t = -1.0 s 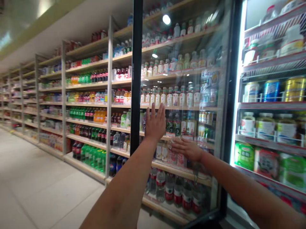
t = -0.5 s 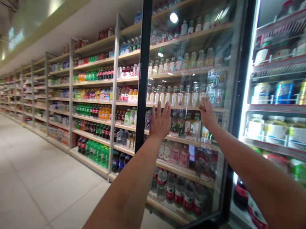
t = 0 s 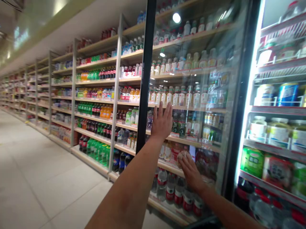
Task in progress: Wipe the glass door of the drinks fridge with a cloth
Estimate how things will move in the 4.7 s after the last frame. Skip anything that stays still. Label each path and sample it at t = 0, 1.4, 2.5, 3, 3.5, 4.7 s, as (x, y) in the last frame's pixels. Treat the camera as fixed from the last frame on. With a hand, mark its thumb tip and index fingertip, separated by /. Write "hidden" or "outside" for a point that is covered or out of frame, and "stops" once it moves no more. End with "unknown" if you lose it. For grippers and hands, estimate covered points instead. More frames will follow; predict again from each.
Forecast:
small white cloth: (183, 157) (182, 132) (184, 84) (183, 84) (176, 150) (176, 82)
left hand: (172, 118)/(173, 105) (182, 141)/(191, 137) (178, 95)/(189, 88) (183, 97)/(187, 86) (173, 165)/(181, 155) (179, 97)/(182, 86)
right hand: (186, 167)/(179, 158) (196, 142)/(205, 133) (198, 143)/(204, 134) (199, 143)/(204, 134) (199, 130)/(205, 121) (196, 121)/(200, 110)

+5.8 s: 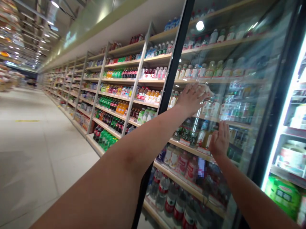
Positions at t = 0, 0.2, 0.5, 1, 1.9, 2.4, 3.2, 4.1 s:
small white cloth: (204, 92) (203, 108) (195, 153) (197, 88) (186, 156) (200, 83) (193, 163) (193, 82)
left hand: (204, 105)/(209, 94) (202, 127)/(208, 114) (192, 170)/(200, 159) (196, 104)/(199, 89) (178, 170)/(188, 167) (193, 95)/(203, 87) (188, 171)/(192, 173) (189, 94)/(197, 83)

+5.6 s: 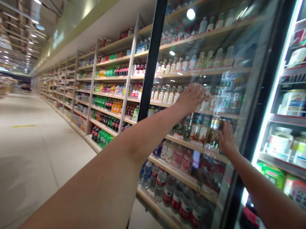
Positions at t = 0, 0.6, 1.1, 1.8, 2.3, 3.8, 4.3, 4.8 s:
small white cloth: (205, 94) (196, 136) (170, 155) (219, 117) hidden (225, 109) (208, 129) (221, 127)
left hand: (196, 103)/(208, 98) (194, 153)/(204, 141) (178, 112)/(182, 102) (178, 105)/(180, 91) (178, 105)/(180, 91) (180, 106)/(182, 89) (178, 105)/(181, 89) (177, 105)/(180, 90)

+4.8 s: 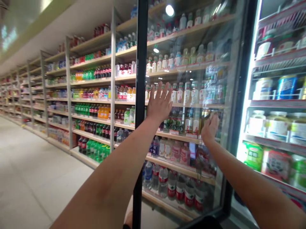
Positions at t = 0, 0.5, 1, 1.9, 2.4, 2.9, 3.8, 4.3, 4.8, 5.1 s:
small white cloth: (212, 118) (172, 127) (213, 102) (175, 147) (186, 91) (197, 101) (215, 118) (187, 93) (226, 119) (216, 96)
right hand: (208, 120)/(212, 113) (176, 136)/(167, 130) (209, 106)/(210, 97) (174, 157)/(165, 153) (187, 99)/(183, 90) unknown

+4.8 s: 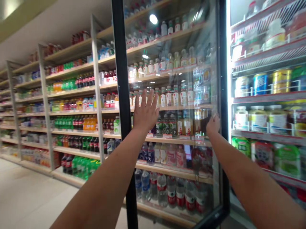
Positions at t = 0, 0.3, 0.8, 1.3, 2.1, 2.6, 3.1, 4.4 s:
small white cloth: (215, 118) (202, 97) (166, 99) (189, 131) (170, 125) (194, 107) (203, 99) hidden
right hand: (211, 115)/(213, 109) (199, 98)/(201, 92) (166, 108)/(160, 97) (189, 140)/(185, 131) (173, 135)/(167, 126) (192, 114)/(191, 105) (197, 100)/(198, 92) unknown

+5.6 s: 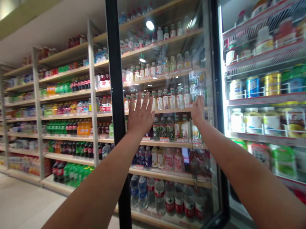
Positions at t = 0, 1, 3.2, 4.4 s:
small white cloth: (198, 101) (206, 118) (162, 127) (157, 91)
left hand: (154, 112)/(155, 96) (154, 112)/(153, 98) (173, 154)/(174, 138) (156, 101)/(161, 95)
right hand: (195, 102)/(195, 94) (204, 119)/(207, 112) (165, 138)/(171, 124) (186, 132)/(194, 124)

